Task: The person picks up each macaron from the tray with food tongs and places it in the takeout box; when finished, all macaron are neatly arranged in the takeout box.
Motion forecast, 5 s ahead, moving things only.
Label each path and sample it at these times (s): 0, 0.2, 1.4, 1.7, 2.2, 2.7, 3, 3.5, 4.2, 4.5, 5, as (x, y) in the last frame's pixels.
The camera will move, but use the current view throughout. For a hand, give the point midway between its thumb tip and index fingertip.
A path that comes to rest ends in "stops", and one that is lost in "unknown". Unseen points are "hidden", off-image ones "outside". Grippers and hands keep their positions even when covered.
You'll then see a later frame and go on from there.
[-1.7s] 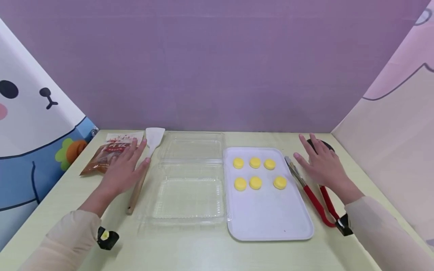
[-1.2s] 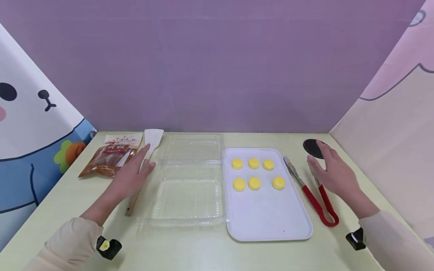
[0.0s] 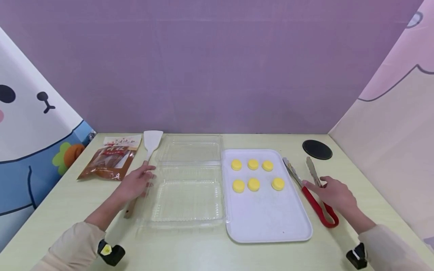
red-handled metal tongs: (311, 192) (311, 192) (315, 188) (319, 180) (320, 170) (320, 169) (320, 171) (320, 182) (320, 188) (320, 189) (318, 183)
right hand: (314, 181) (312, 186) (312, 186) (314, 181) (317, 174) (316, 169) (314, 173) (313, 184) (313, 192) (313, 193) (311, 187)

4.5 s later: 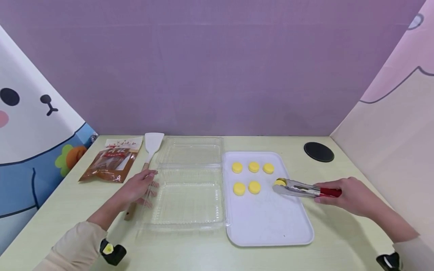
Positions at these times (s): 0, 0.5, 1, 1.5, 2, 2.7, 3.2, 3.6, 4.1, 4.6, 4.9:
red-handled metal tongs: (321, 192) (319, 186) (311, 172) (291, 160) (256, 154) (212, 165) (201, 174) (198, 177) (202, 171) (222, 162) (240, 162)
yellow macaron: (280, 184) (279, 180) (270, 168) (250, 161) (216, 159) (178, 174) (169, 184) (168, 187) stops
right hand: (314, 196) (312, 190) (305, 177) (284, 165) (249, 160) (207, 175) (197, 183) (194, 186) (197, 177) (218, 165) (235, 164)

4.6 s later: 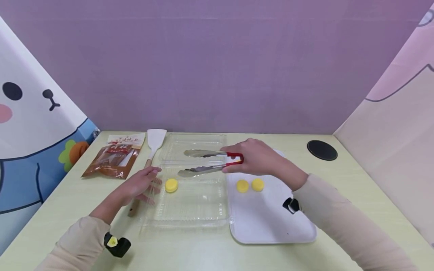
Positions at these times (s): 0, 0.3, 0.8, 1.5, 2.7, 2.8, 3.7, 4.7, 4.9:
red-handled metal tongs: (226, 160) (243, 160) (268, 165) (292, 176) (297, 188) (297, 188) (302, 186) (280, 148) (267, 146)
yellow macaron: (258, 184) (258, 184) (258, 184) (258, 184) (259, 184) (258, 184) (263, 179) (237, 148) (226, 150)
right hand: (221, 163) (239, 162) (264, 167) (288, 178) (292, 191) (291, 191) (296, 188) (273, 153) (261, 152)

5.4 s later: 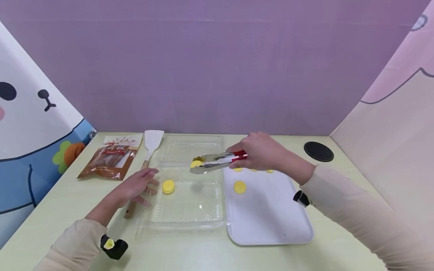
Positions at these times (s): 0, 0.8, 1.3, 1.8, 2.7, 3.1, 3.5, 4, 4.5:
red-handled metal tongs: (235, 157) (221, 171) (219, 174) (219, 175) (221, 172) (231, 165) (249, 160) (272, 164) (281, 172)
yellow macaron: (197, 166) (187, 183) stops
right hand: (228, 164) (217, 180) (216, 182) (217, 183) (216, 176) (226, 169) (245, 163) (268, 167) (277, 175)

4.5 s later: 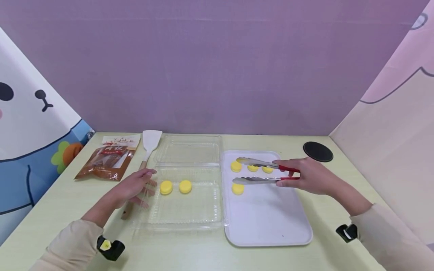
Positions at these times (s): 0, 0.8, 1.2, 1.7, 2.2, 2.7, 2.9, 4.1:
red-handled metal tongs: (279, 172) (276, 185) (274, 188) (275, 188) (275, 188) (276, 188) (280, 185) (251, 153)
yellow macaron: (238, 188) (238, 188) (238, 188) (237, 187) (238, 186) (239, 186) (243, 180) (212, 162)
right hand: (275, 176) (272, 189) (271, 191) (270, 192) (270, 192) (271, 192) (275, 188) (245, 160)

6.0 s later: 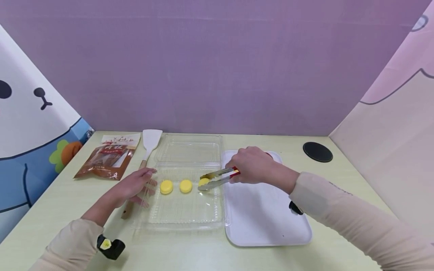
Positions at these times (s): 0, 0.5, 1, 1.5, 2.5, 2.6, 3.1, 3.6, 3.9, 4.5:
red-handled metal tongs: (234, 172) (234, 172) (239, 167) (261, 159) (300, 169) (301, 171) (302, 174) stops
right hand: (229, 180) (229, 180) (234, 171) (257, 161) (296, 172) (297, 173) (298, 176) stops

